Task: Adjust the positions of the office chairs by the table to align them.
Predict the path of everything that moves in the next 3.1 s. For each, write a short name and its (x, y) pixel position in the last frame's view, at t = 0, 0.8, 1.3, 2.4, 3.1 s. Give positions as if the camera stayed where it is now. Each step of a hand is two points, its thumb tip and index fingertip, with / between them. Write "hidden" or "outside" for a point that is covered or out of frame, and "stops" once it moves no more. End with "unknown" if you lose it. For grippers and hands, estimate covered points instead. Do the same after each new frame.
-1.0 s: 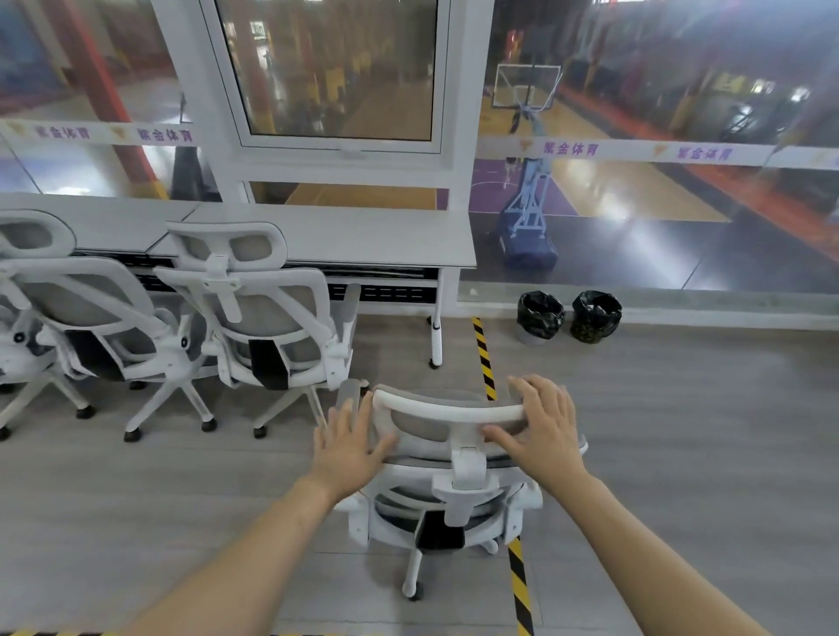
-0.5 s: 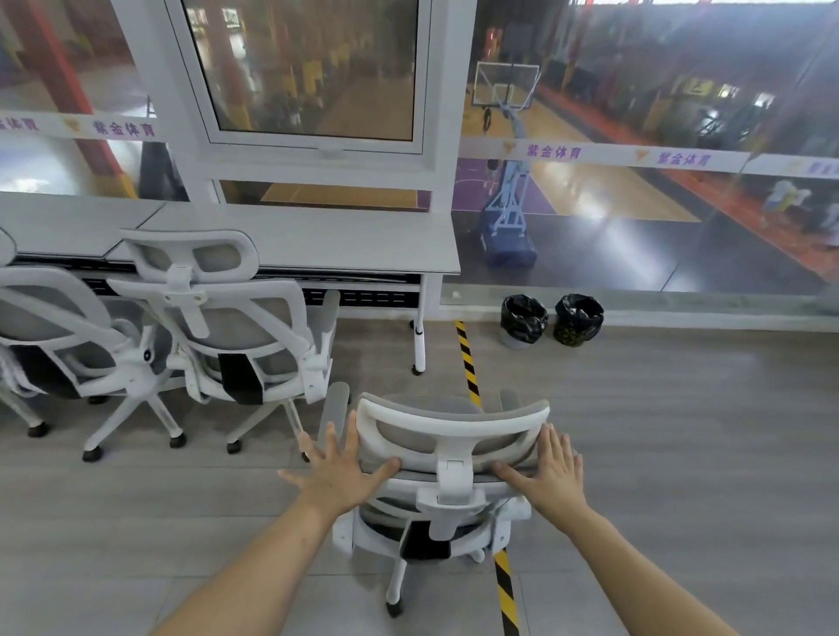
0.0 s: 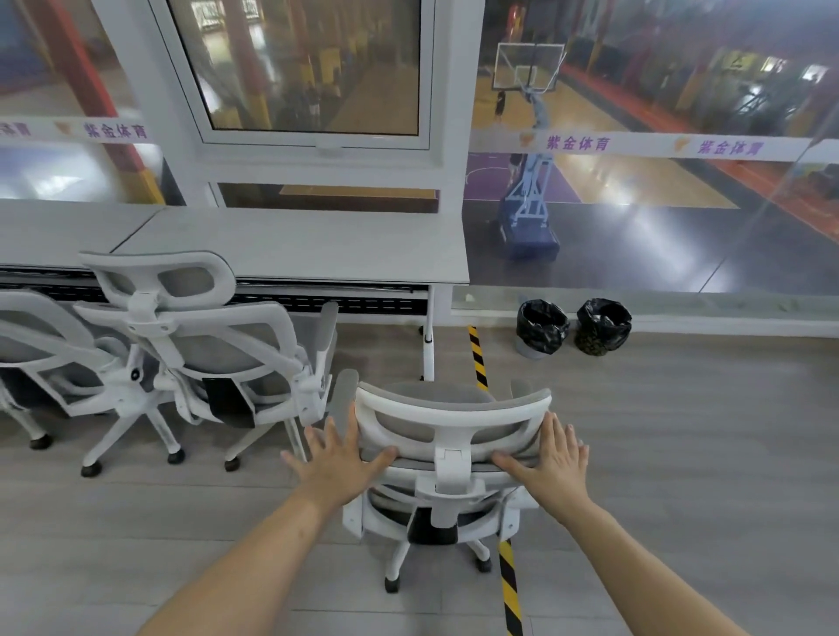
white mesh office chair with headrest: (443, 475) (438, 354) (432, 323) (432, 328) (439, 336)
left hand: (396, 446)/(350, 401) (408, 335)/(364, 315) (406, 306)/(368, 291) (403, 310)/(366, 294) (405, 344)/(391, 328)
right hand: (500, 449)/(548, 408) (477, 331)/(513, 308) (470, 301)/(506, 285) (470, 307)/(505, 288) (483, 344)/(493, 328)

